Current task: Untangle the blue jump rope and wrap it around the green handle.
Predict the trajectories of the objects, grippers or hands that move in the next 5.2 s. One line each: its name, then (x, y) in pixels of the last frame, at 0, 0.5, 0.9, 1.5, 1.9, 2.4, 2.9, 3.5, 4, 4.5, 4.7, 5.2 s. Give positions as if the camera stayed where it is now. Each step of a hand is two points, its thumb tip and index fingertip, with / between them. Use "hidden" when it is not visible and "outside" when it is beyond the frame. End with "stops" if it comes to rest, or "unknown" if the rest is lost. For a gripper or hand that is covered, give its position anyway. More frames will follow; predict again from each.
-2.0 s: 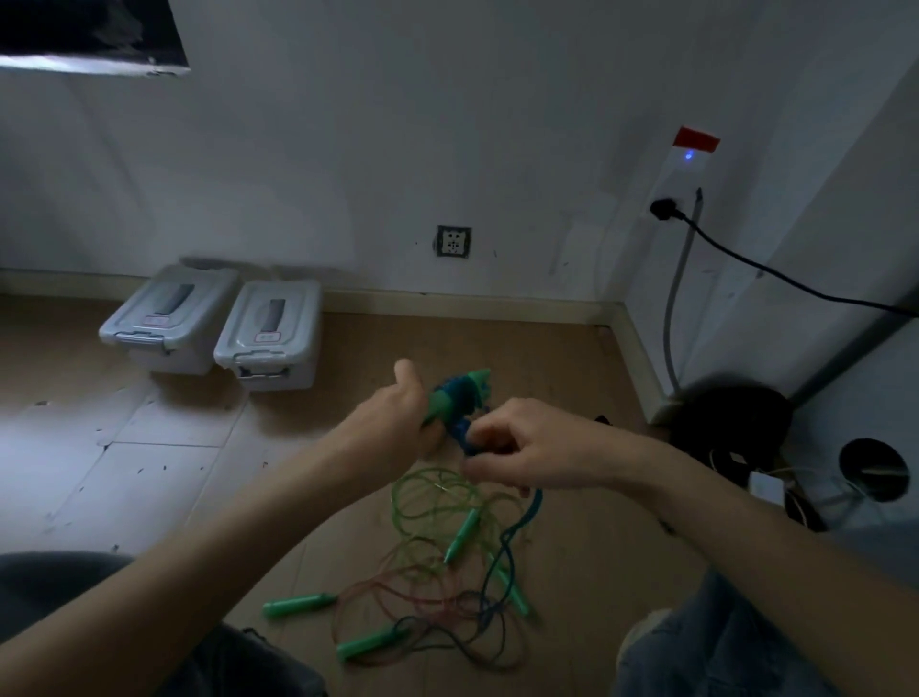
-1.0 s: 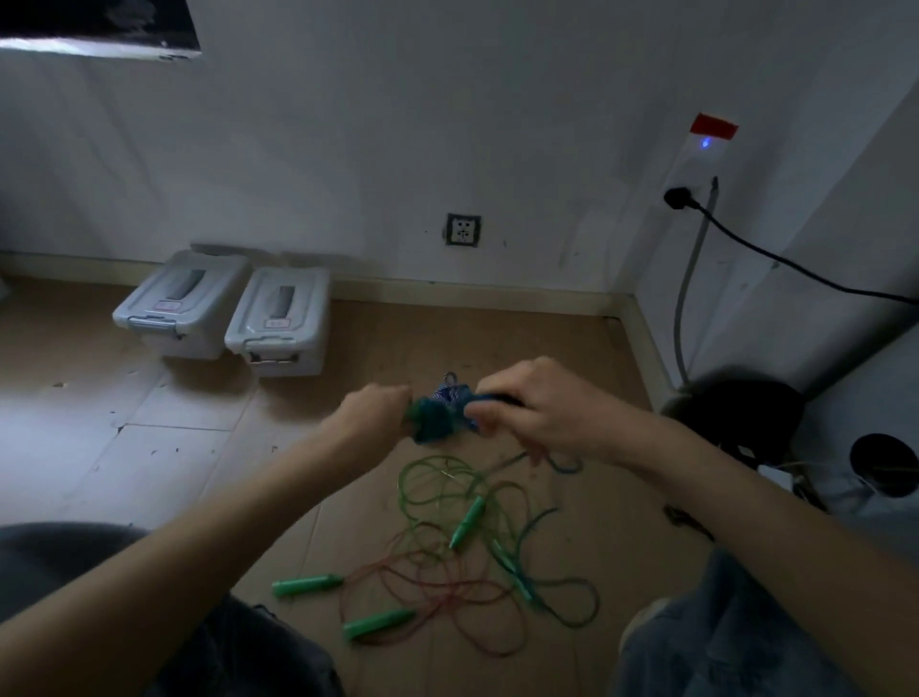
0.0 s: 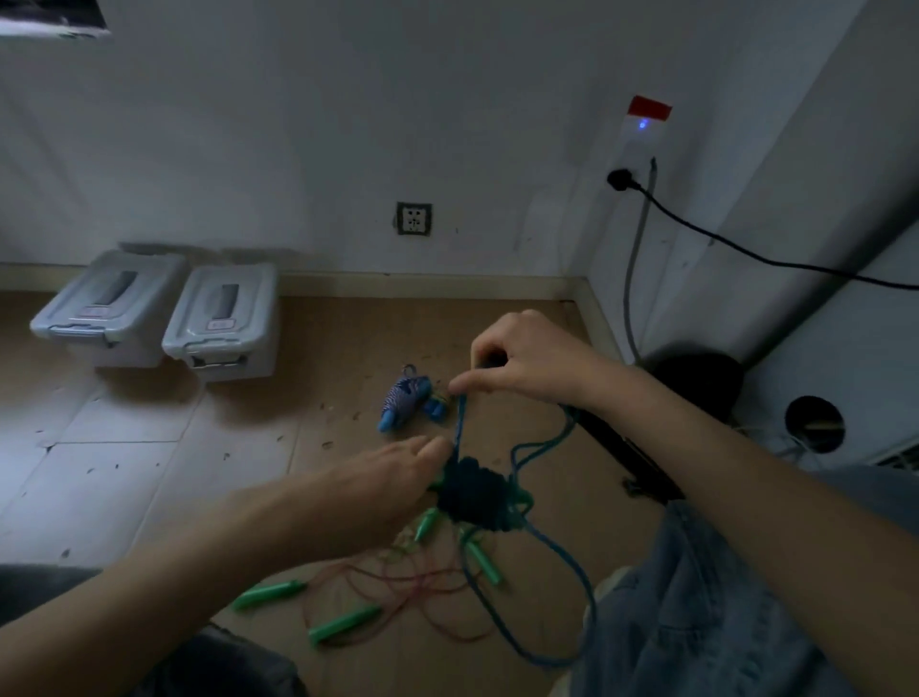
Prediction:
blue jump rope with green handles: (474, 493) (392, 406) (403, 330) (418, 348) (412, 368) (417, 383) (390, 378) (399, 372) (397, 380) (407, 379) (410, 381) (387, 363)
left hand: (442, 478)/(466, 443) (365, 414)/(365, 402) (369, 348)/(396, 335) (378, 368)/(425, 361) (379, 386)/(395, 383) (438, 417)/(435, 371) (413, 371)/(424, 380) (416, 375)/(409, 370) (415, 368)/(407, 373) (418, 371)/(416, 379) (423, 378)/(406, 380) (400, 361)/(380, 373)
right hand: (440, 381)/(485, 391) (405, 415)/(456, 429) (442, 355)/(488, 404) (434, 352)/(470, 405) (441, 323)/(457, 359) (417, 330)/(430, 360) (473, 266)/(482, 276) (423, 342)/(430, 346) (413, 370)/(406, 361) (422, 358)/(429, 367) (430, 353)/(429, 366) (476, 293)/(489, 318)

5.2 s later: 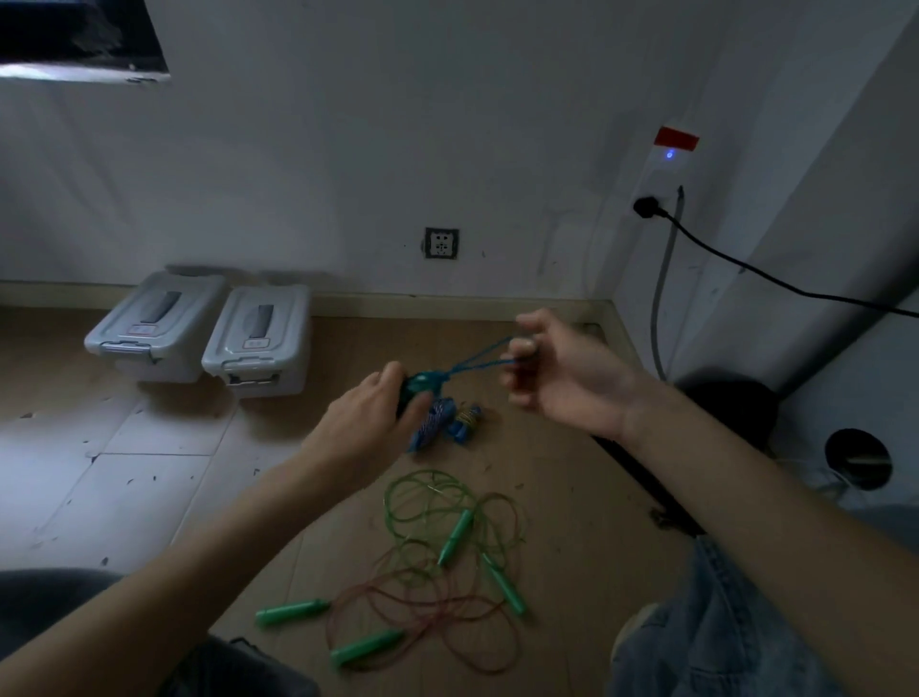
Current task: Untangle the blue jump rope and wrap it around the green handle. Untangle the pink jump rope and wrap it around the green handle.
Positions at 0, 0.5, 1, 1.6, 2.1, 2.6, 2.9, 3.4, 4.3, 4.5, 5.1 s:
blue jump rope with green handles: (421, 389) (400, 426) (404, 411) (377, 439) stops
green jump rope with green handles: (451, 533) (451, 533) (451, 533) (451, 533) (451, 533) (449, 516) (466, 474) (489, 350) (457, 542) (446, 552) (455, 533)
left hand: (432, 387)/(413, 398) (407, 371)/(415, 418) (390, 381)/(403, 404) (392, 455)/(364, 441) (410, 522)/(410, 517) (447, 544)/(435, 537) (430, 467)/(430, 476) (479, 323)/(492, 332) (395, 391)/(396, 396) (396, 423)/(408, 419) (409, 474)/(410, 461)
right hand: (508, 323)/(522, 348) (420, 470)/(448, 490) (446, 389)/(455, 406) (429, 407)/(428, 406) (462, 507)/(457, 508) (497, 577)/(490, 540) (526, 448)/(527, 430) (492, 307)/(488, 285) (517, 518)/(519, 493) (464, 534)/(473, 522) (435, 500)/(443, 510)

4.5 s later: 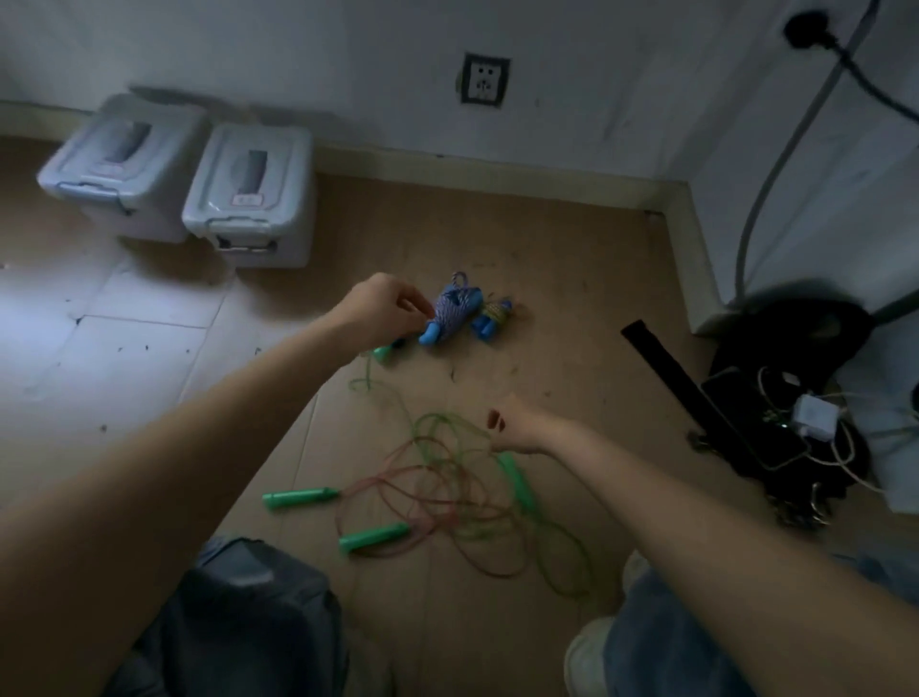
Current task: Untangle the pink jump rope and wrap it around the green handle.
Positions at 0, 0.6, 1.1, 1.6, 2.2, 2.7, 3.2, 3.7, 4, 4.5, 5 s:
pink jump rope with green handles: (406, 506) (406, 506) (387, 480) (360, 652) outside (379, 547) (425, 522) (428, 551) (420, 465) (395, 482) (436, 432)
green jump rope with green handles: (467, 467) (476, 450) (560, 145) (410, 153) (599, 105) (556, 65) (517, 154) (514, 181) (528, 244) (505, 284) (458, 490)
left hand: (417, 317)/(432, 313) (428, 376)/(430, 361) (470, 185)/(476, 194) outside (654, 303)/(633, 317) outside (518, 137)/(510, 165) (482, 198)/(575, 279) (508, 384)/(519, 398) (464, 38)/(427, 108) outside
right hand: (487, 448)/(497, 433) (456, 405)/(464, 418) outside (499, 124)/(495, 9) unknown

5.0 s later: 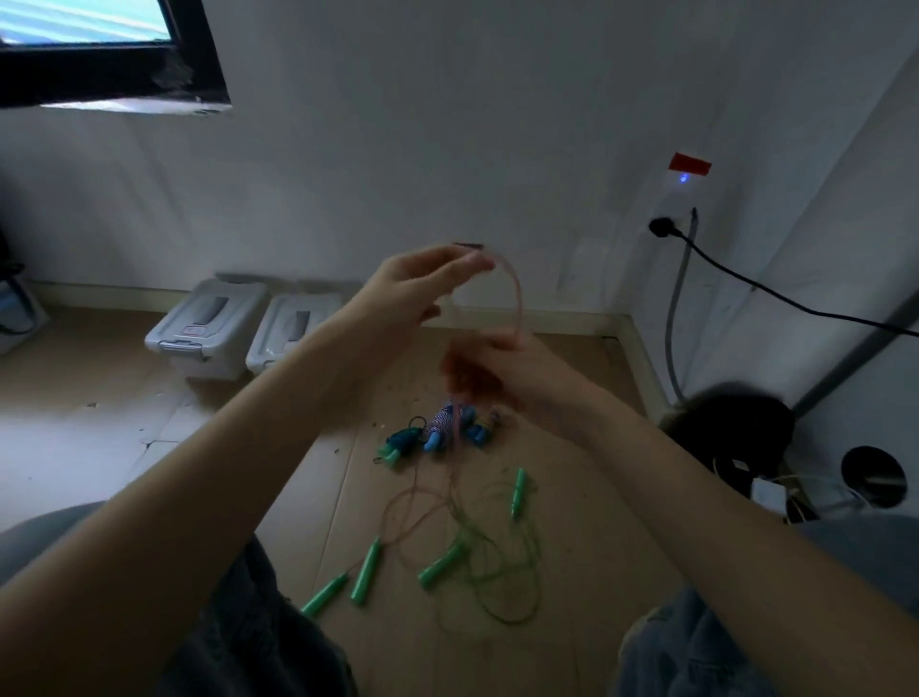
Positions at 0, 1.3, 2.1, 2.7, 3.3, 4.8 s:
pink jump rope with green handles: (431, 460) (410, 453) (415, 515) (407, 505) (409, 381) (453, 367)
left hand: (478, 263)/(498, 261) (467, 340)/(465, 364) (356, 566)/(346, 551) (365, 525)/(358, 533) (441, 332)/(453, 369) (450, 380)/(463, 380)
right hand: (447, 345)/(432, 364) (473, 341)/(453, 316) (461, 512)/(473, 517) (409, 484)/(414, 476) (435, 349)/(425, 349) (499, 348)/(497, 357)

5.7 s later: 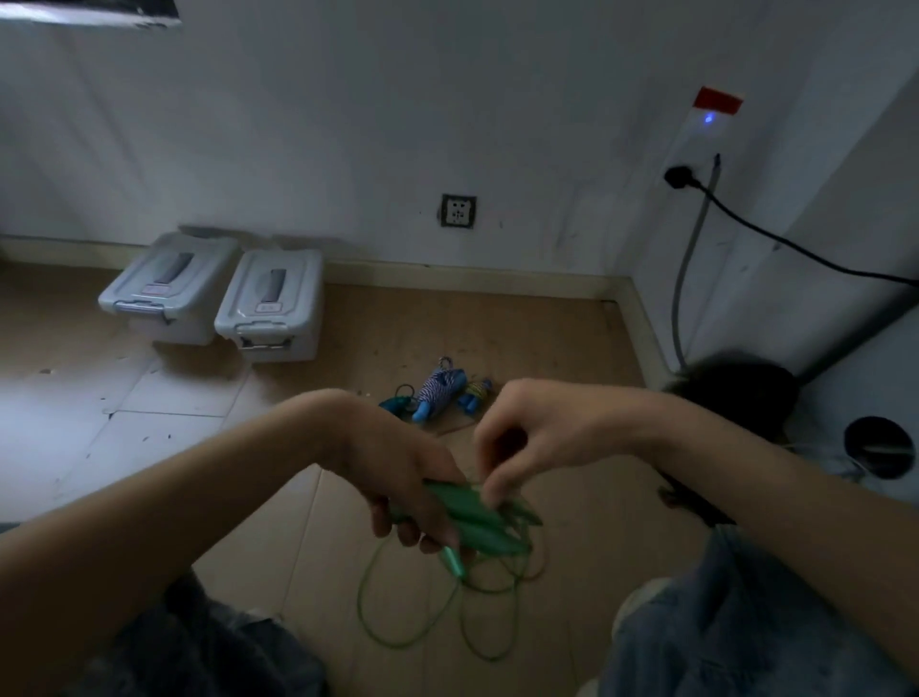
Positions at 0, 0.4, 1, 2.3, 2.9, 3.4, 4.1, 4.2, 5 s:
pink jump rope with green handles: (467, 517) (485, 348) (492, 473) (446, 386) (453, 316) (528, 474) (408, 322) (436, 379) (435, 314)
left hand: (452, 525)/(467, 543) (489, 372)/(497, 382) (472, 468)/(470, 462) (435, 402)/(418, 391) (444, 343)/(453, 343) (503, 486)/(505, 483) (401, 343)/(387, 349) (415, 389)/(391, 367) (416, 338)/(411, 342)
right hand: (477, 492)/(481, 486) (497, 327)/(492, 349) (486, 378)/(493, 408) (459, 403)/(480, 433) (480, 365)/(518, 417) (477, 384)/(510, 412) (460, 424)/(501, 452) (463, 390)/(492, 427) (494, 390)/(527, 423)

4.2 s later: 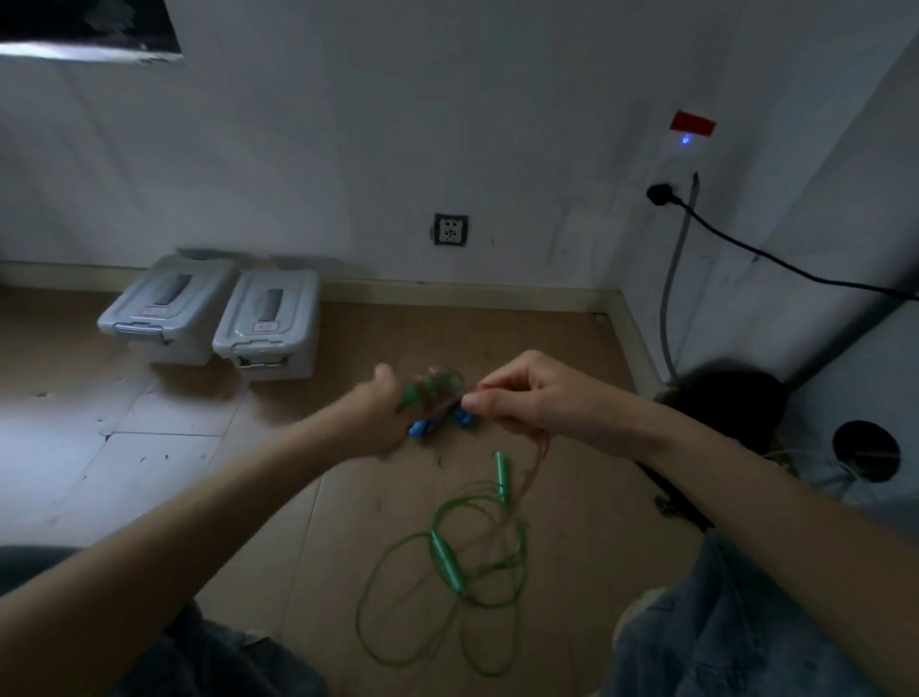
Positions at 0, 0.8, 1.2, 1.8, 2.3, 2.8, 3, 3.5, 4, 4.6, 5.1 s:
pink jump rope with green handles: (431, 391) (429, 329) (503, 439) (429, 316) (495, 411) (471, 398) (498, 396) (461, 357) (467, 378) (440, 358) (471, 355)
left hand: (411, 402)/(387, 382) (411, 352)/(405, 356) (488, 443)/(480, 431) (410, 340)/(419, 330) (463, 409)/(472, 418) (447, 407)/(439, 408) (459, 413)/(470, 421) (440, 376)/(445, 377) (484, 406)/(487, 358) (434, 330)/(449, 356) (487, 365)/(471, 359)
right hand: (456, 400)/(484, 435) (485, 399)/(517, 430) (478, 368)/(502, 398) (491, 368)/(523, 413) (495, 366)/(526, 402) (507, 332)/(521, 359) (498, 339)/(511, 375) (492, 339)/(505, 345) (477, 331)/(482, 361) (511, 314)/(486, 328) (497, 332)/(504, 335)

